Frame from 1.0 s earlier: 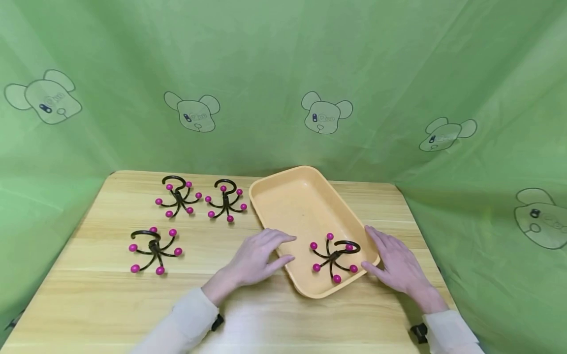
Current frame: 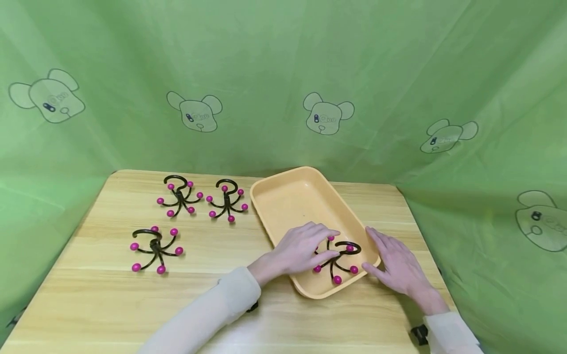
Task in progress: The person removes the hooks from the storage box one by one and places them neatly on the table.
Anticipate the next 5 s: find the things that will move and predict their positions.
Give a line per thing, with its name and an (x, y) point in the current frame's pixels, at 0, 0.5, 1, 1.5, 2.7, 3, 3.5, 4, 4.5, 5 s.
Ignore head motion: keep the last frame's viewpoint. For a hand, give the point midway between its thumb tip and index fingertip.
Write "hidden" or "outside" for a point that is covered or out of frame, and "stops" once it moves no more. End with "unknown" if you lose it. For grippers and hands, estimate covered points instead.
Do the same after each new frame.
black six-prong hook with pink ball tips: (334, 258) (334, 258) (334, 258) (335, 257) (331, 258) (325, 253) (315, 243) (302, 239) (283, 239) (259, 238)
left hand: (351, 241) (359, 242) (367, 245) (366, 246) (360, 244) (354, 240) (343, 229) (327, 222) (305, 221) (277, 220)

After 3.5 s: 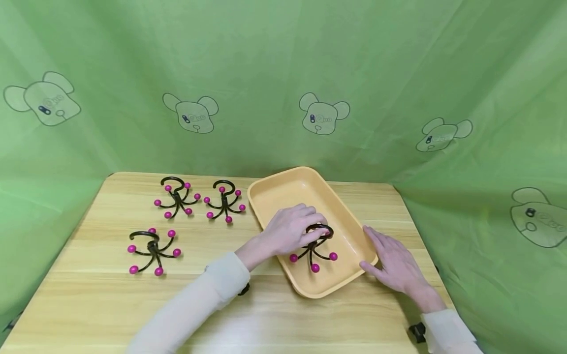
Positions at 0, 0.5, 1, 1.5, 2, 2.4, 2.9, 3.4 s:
black six-prong hook with pink ball tips: (312, 243) (299, 238) (280, 239) (256, 238) (232, 239) (219, 244) stops
left hand: (339, 228) (324, 221) (302, 221) (274, 220) (247, 220) (234, 225) (232, 230) (231, 230)

